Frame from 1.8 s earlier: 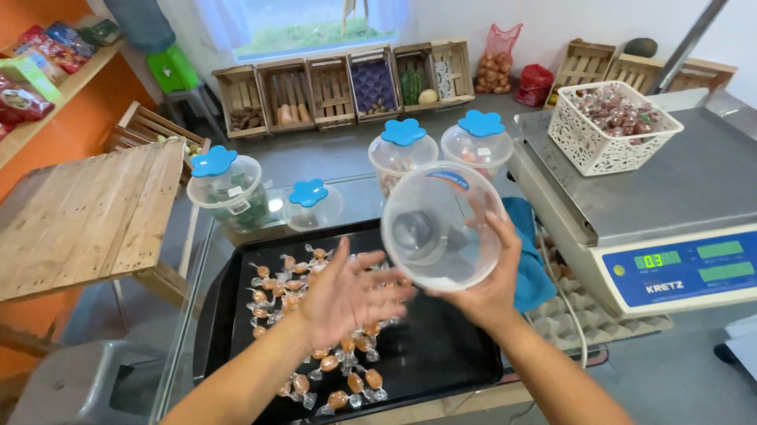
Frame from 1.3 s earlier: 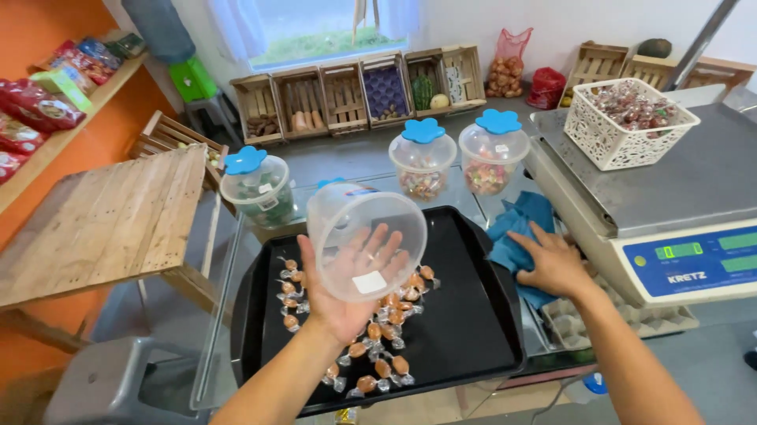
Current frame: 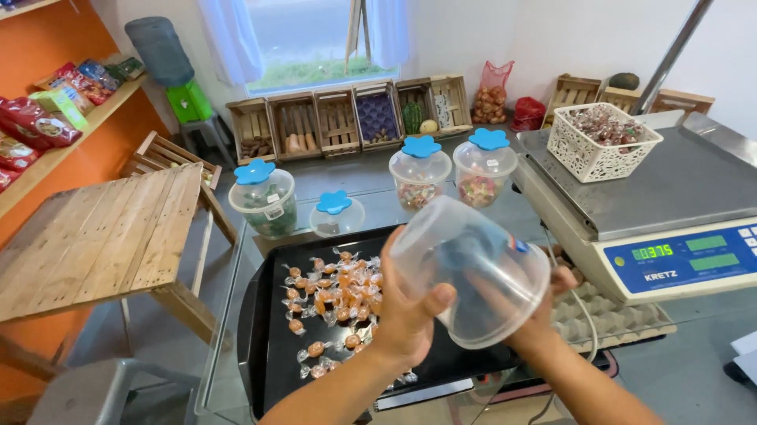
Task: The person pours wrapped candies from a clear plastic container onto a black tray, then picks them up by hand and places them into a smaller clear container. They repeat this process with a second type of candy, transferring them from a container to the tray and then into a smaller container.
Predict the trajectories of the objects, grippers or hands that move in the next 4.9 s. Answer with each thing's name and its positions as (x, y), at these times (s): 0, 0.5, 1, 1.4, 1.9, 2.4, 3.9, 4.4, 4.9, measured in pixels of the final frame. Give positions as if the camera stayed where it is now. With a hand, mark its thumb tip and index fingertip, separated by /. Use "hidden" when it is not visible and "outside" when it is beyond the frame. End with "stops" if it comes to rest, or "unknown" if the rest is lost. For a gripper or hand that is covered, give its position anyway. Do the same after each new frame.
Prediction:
clear plastic container with blue label: (468, 272) (479, 278) (412, 252) (330, 266) (432, 224) (439, 222) (443, 221) (448, 226) (441, 226)
blue cloth: (479, 266) (531, 264) (534, 262) (536, 261) (543, 247) stops
wrapped orange candy: (428, 278) (428, 278) (428, 278) (428, 278) (428, 278) (428, 278) (441, 270) (438, 238) (438, 238)
left hand: (436, 284)/(407, 223) (474, 282)/(460, 231) (383, 315)/(374, 200) (274, 291)/(334, 255) (389, 276)/(433, 267) (311, 356)/(309, 348) (450, 263)/(445, 258) (442, 208)/(442, 195) (396, 228)/(394, 222)
right hand: (477, 280)/(475, 263) (534, 271)/(533, 253) unknown

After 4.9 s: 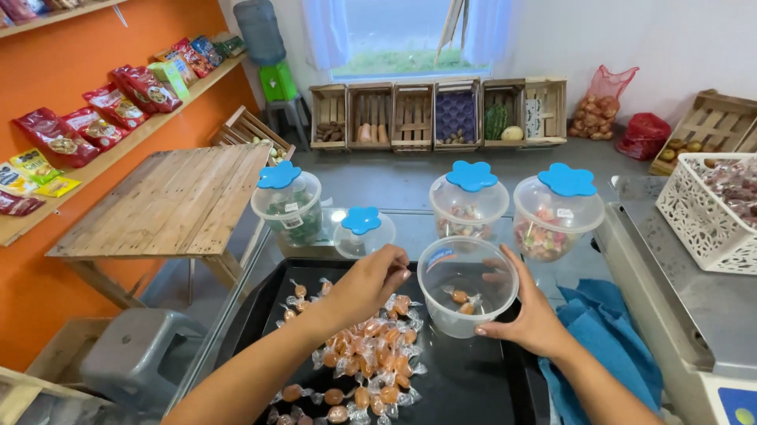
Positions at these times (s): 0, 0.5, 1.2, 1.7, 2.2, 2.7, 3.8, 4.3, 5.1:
wrapped orange candy: hidden hidden (403, 308) (403, 308) (406, 294) (410, 276) hidden hidden hidden
wrapped orange candy: hidden hidden hidden hidden hidden hidden hidden (403, 296) (433, 247)
left hand: (406, 277)/(406, 268) (387, 308)/(408, 304) (438, 256)/(470, 240) (399, 287)/(401, 283) (414, 349)/(419, 313) (421, 290)/(413, 286) (397, 347)/(401, 323) (412, 308)/(414, 304) (450, 253)/(455, 222)

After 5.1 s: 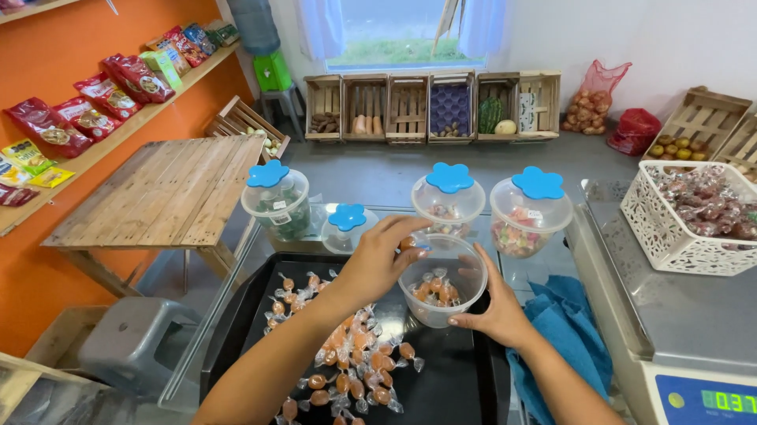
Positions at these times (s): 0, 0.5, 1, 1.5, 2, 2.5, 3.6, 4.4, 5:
wrapped orange candy: (406, 351) (406, 351) (425, 357) hidden hidden hidden hidden hidden hidden
wrapped orange candy: hidden hidden hidden hidden hidden hidden (411, 259) (433, 260) hidden
left hand: (423, 250)/(429, 221) (396, 327)/(397, 323) (420, 362)/(420, 345) (477, 281)/(475, 216) (368, 318)/(383, 292) (362, 320)/(372, 307) (422, 259)/(424, 246) (442, 259)/(453, 232) (376, 265)/(383, 252)

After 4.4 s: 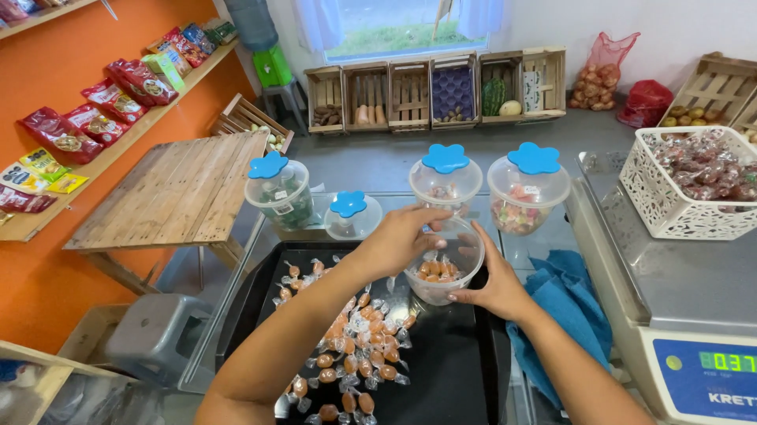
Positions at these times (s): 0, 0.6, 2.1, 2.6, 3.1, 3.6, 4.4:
left hand: (439, 238)/(449, 211) (375, 247)/(382, 234) (418, 255)/(429, 234) (435, 247)/(447, 241) (449, 241)/(458, 231) (377, 270)/(389, 252) (387, 347)/(402, 333)

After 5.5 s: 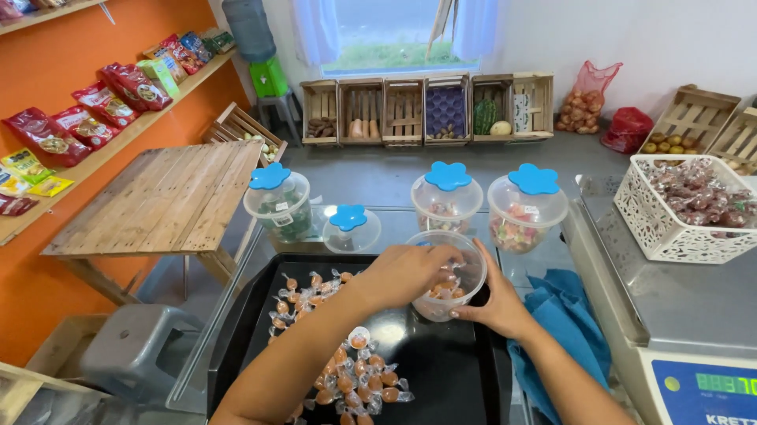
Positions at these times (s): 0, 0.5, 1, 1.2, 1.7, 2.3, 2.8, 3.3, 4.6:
wrapped orange candy: hidden hidden hidden hidden hidden hidden (340, 300) (338, 285) hidden
left hand: (449, 278)/(449, 261) (455, 275)/(448, 266) (458, 270)/(455, 258) (464, 263)/(461, 239) (373, 286)/(375, 268) (342, 312)/(351, 295) (344, 303)/(340, 295) (342, 263)/(348, 266) (407, 245)/(413, 223)

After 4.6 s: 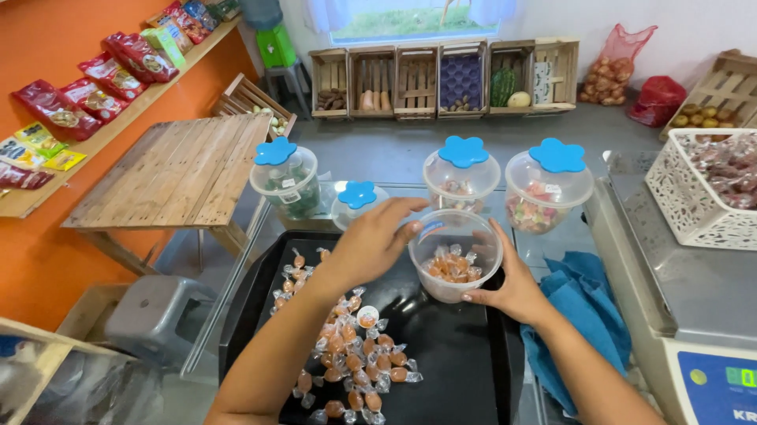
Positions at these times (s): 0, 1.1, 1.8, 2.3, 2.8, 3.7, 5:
wrapped orange candy: hidden (358, 292) (435, 246) hidden hidden hidden hidden
left hand: (418, 227)/(425, 204) (353, 287)/(372, 278) (426, 231)/(429, 222) (434, 237)/(443, 219) (475, 234)/(468, 202) (328, 286)/(329, 250) (415, 247)/(423, 236)

